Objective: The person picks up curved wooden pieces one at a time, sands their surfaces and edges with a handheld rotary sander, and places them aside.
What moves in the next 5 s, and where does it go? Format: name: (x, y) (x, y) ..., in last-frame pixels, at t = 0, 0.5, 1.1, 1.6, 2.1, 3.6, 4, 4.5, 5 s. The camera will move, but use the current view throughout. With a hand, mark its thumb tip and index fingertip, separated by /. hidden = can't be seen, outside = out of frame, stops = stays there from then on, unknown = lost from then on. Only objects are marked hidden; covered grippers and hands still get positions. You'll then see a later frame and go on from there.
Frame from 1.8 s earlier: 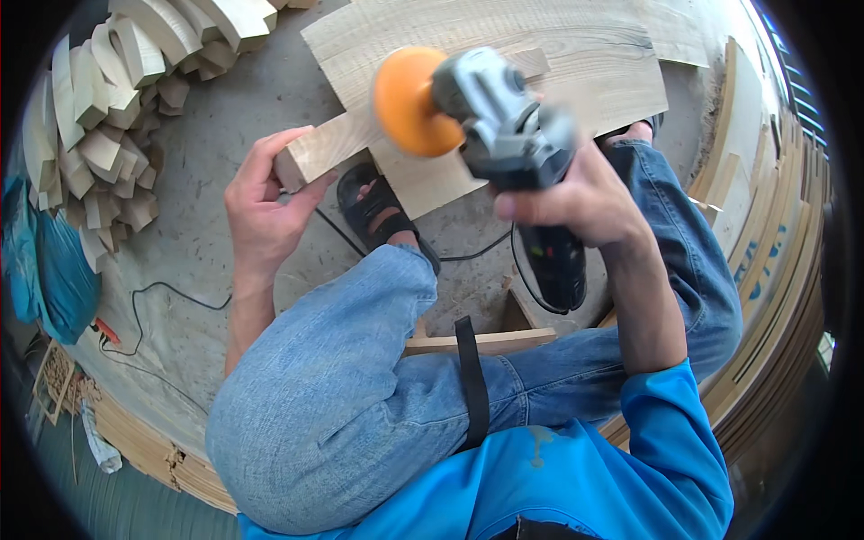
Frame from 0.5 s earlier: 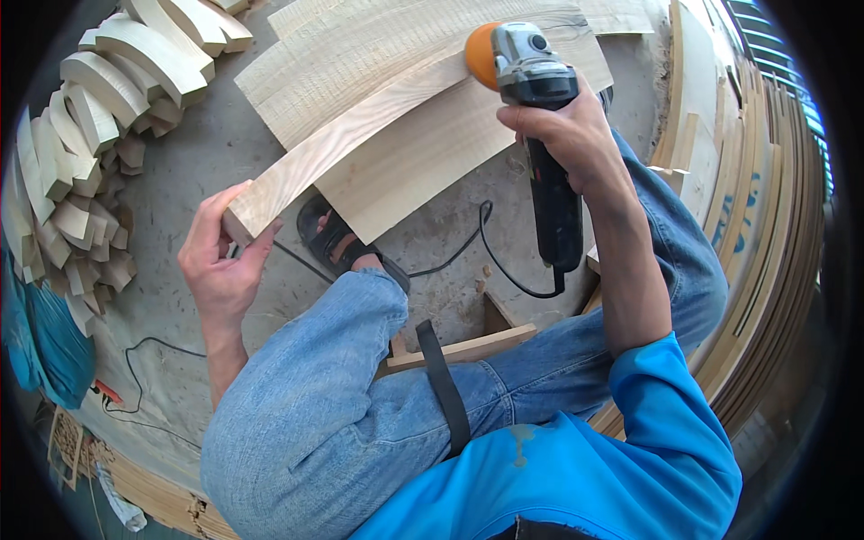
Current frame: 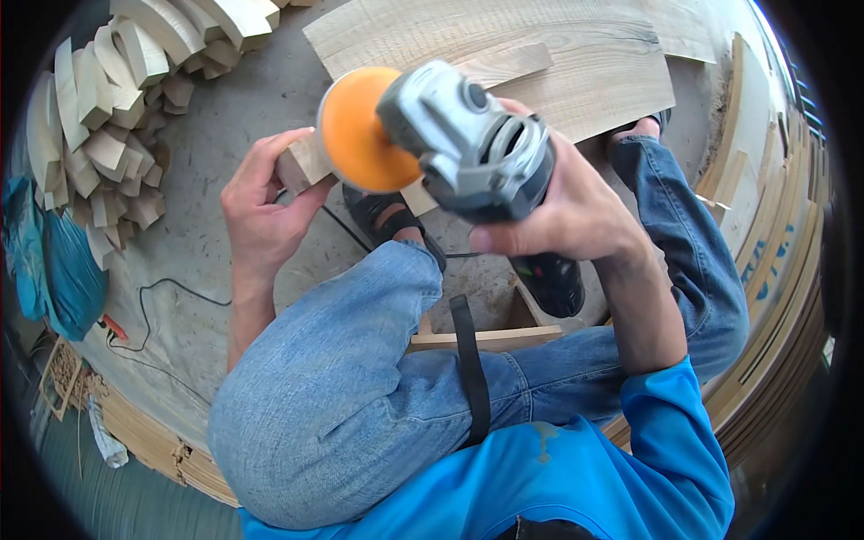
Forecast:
angle grinder sander with orange disc: (486, 175) (469, 181) (601, 148) (496, 170) (478, 176) (450, 190) (501, 152) (607, 132) (724, 202)
curved wooden piece: (452, 76) (441, 85) (424, 93) (473, 69) (454, 78) (432, 88) (367, 129) (424, 96) (415, 85)
left hand: (327, 176)/(311, 131) (327, 176)/(312, 130) (328, 176)/(308, 129) (328, 174)/(310, 129) (327, 174)/(311, 129) (323, 176)/(307, 134) (327, 176)/(311, 132) (329, 181)/(308, 136) (317, 148)/(303, 112)
right hand: (481, 236)/(463, 114) (459, 243)/(449, 123) (572, 136)/(581, 115) (487, 229)/(470, 114) (464, 235)/(453, 122) (442, 264)/(413, 136) (484, 199)/(481, 103) (575, 110)/(595, 88) (758, 138)/(725, 122)

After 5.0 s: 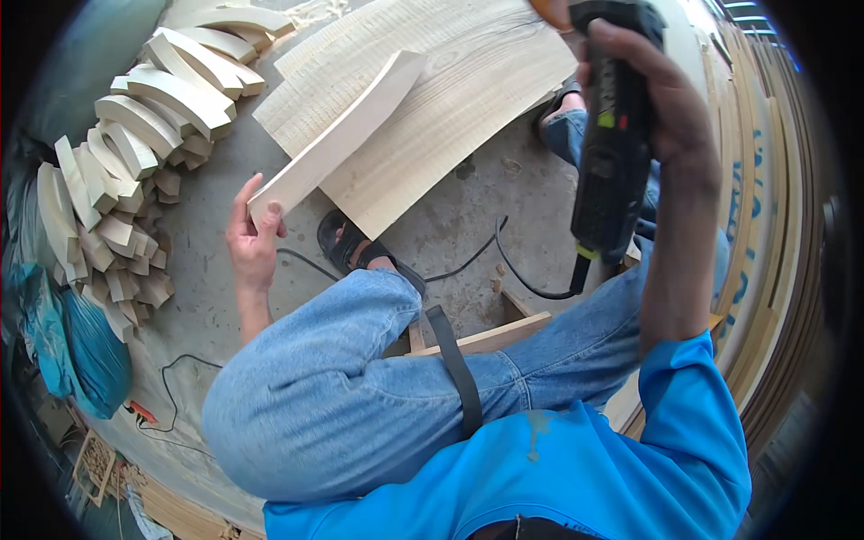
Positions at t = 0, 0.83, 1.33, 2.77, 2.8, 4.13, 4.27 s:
angle grinder sander with orange disc: (616, 108) (690, 184) (685, 142) (701, 346) (702, 346) (729, 334) (734, 336)
curved wooden piece: (344, 135) (346, 132) (565, 102) (606, 188) (605, 188) hidden hidden
left hand: (280, 203)/(265, 178) (257, 182)/(246, 167) (265, 76)/(275, 87) (592, 227)/(584, 212) (593, 228)/(585, 212) (165, 74)/(159, 80) (130, 149)/(125, 161)
right hand: (602, 29)/(584, 42) (744, 145)/(705, 125) (719, 100)/(685, 82) (708, 363)/(700, 318) (709, 361)/(701, 315) (763, 348)/(766, 309) (771, 355)/(772, 315)

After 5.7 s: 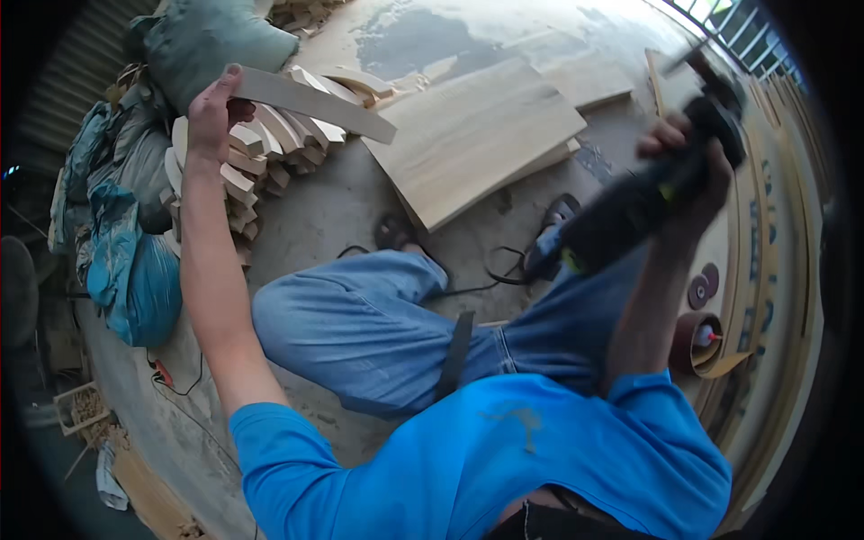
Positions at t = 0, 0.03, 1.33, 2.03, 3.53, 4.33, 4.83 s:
angle grinder sander with orange disc: (661, 175) (647, 170) (442, 207) (450, 206) (432, 205) (517, 185) (443, 197)
curved wooden piece: (313, 103) (326, 103) (433, 172) (438, 168) (428, 174) (416, 180) (438, 167)
left hand: (230, 72)/(243, 81) (241, 71)/(254, 80) (368, 225)/(357, 200) (372, 225)/(359, 200) (365, 225)/(353, 199) stops
right hand: (728, 165)/(696, 119) (709, 142)/(671, 101) (439, 227)/(424, 186) (442, 221)/(431, 191) (427, 226)/(412, 187) (494, 184)/(504, 167) (435, 215)/(425, 181)

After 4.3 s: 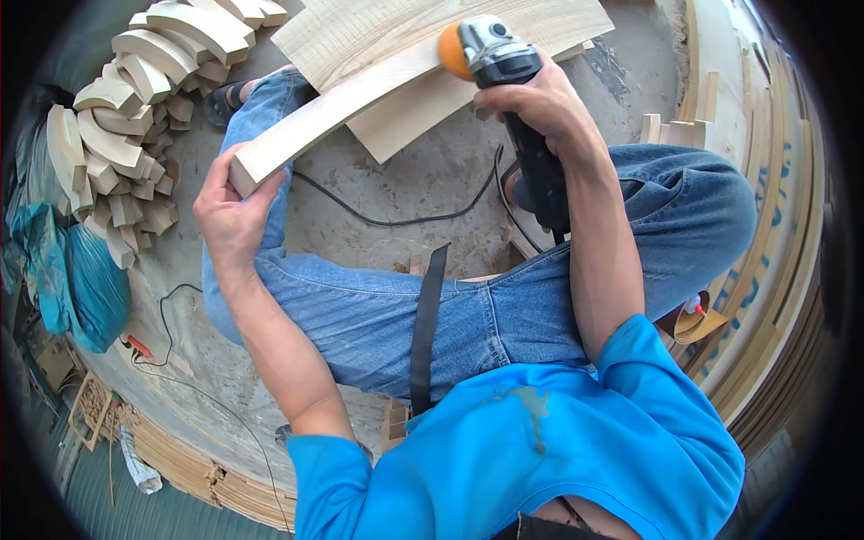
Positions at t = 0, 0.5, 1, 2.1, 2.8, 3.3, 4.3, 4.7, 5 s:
angle grinder sander with orange disc: (516, 101) (398, 141) (395, 141) (385, 153) (422, 139) (493, 103) (369, 165) (430, 122) (478, 101)
curved wooden piece: (354, 94) (389, 71) (391, 73) (379, 75) (303, 129) (351, 94) (374, 80) (324, 115) (354, 90)
right hand: (481, 99)/(496, 69) (387, 183)/(366, 108) (379, 182)/(362, 108) (377, 197)/(353, 118) (402, 171)/(393, 105) (464, 102)/(476, 70) (363, 215)/(331, 125) (412, 151)/(412, 87) (451, 104)/(470, 64)

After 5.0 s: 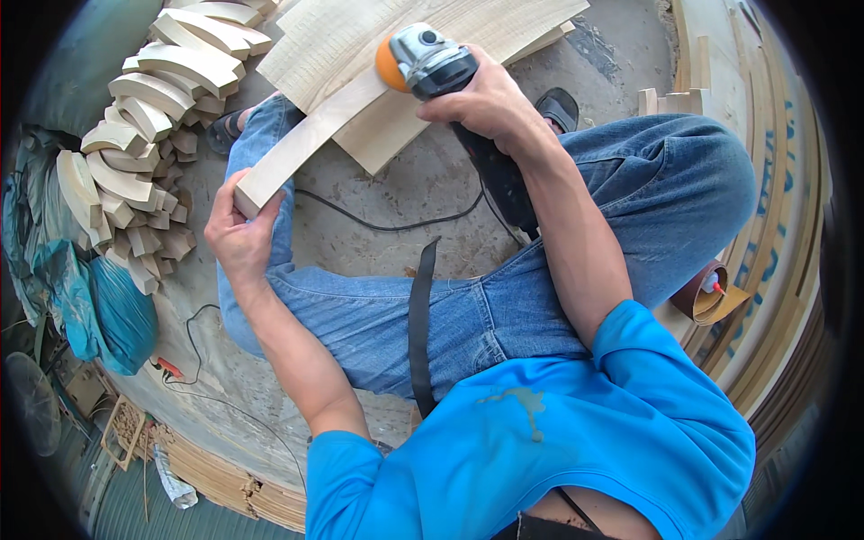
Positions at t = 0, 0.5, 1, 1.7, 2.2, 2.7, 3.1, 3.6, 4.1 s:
angle grinder sander with orange disc: (456, 101) (492, 74) (672, 121) (530, 89) (548, 81) (407, 137) (342, 183) (357, 163) (448, 104)
curved wooden piece: (337, 108) (338, 106) (324, 97) (312, 99) (324, 101) (292, 145) (331, 103) (337, 99) (317, 118)
left hand: (282, 191)/(254, 169) (280, 175)/(256, 159) (253, 150)/(245, 139) (243, 175)/(222, 160) (248, 187)/(237, 185) (267, 197)/(240, 175) stops
right hand: (429, 108)/(444, 66) (456, 53)/(470, 39) (714, 66)/(672, 41) (512, 85)/(498, 62) (534, 75)/(510, 46) (398, 174)/(381, 114) (336, 224)/(308, 155) (344, 203)/(325, 137) (412, 116)/(422, 83)

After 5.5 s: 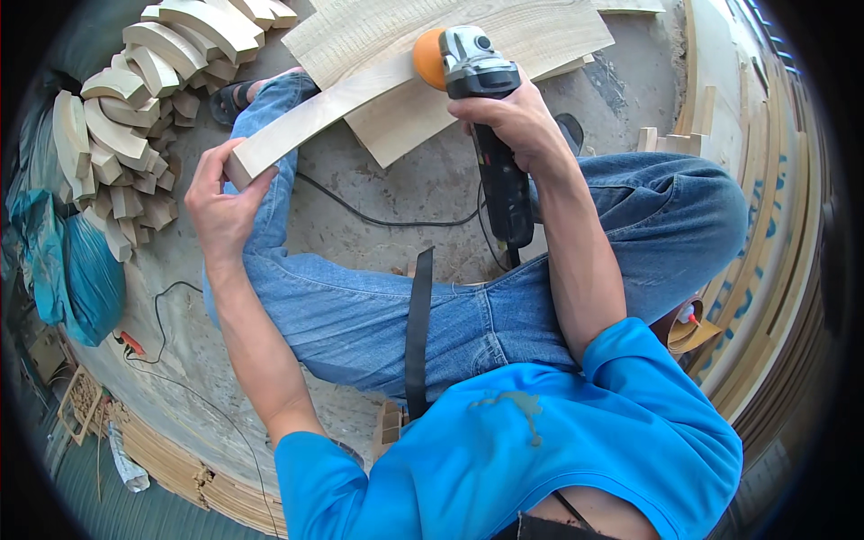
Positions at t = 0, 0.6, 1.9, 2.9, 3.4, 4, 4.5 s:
angle grinder sander with orange disc: (489, 111) (410, 148) (374, 160) (493, 115) (495, 114) (422, 147) (363, 178)
curved wooden piece: (348, 93) (304, 126) (360, 84) (334, 87) (337, 84) (285, 127) (355, 87)
left hand: (275, 168)/(248, 140) (276, 169)/(250, 141) (274, 169)/(251, 140) (257, 131)/(252, 121) (256, 132)/(249, 120) (272, 159)/(245, 128) (269, 164)/(246, 133)
right hand: (455, 110)/(468, 94) (394, 182)/(392, 113) (364, 202)/(351, 120) (460, 103)/(470, 83) (462, 104)/(470, 86) (407, 184)/(389, 106) (355, 224)/(335, 131)

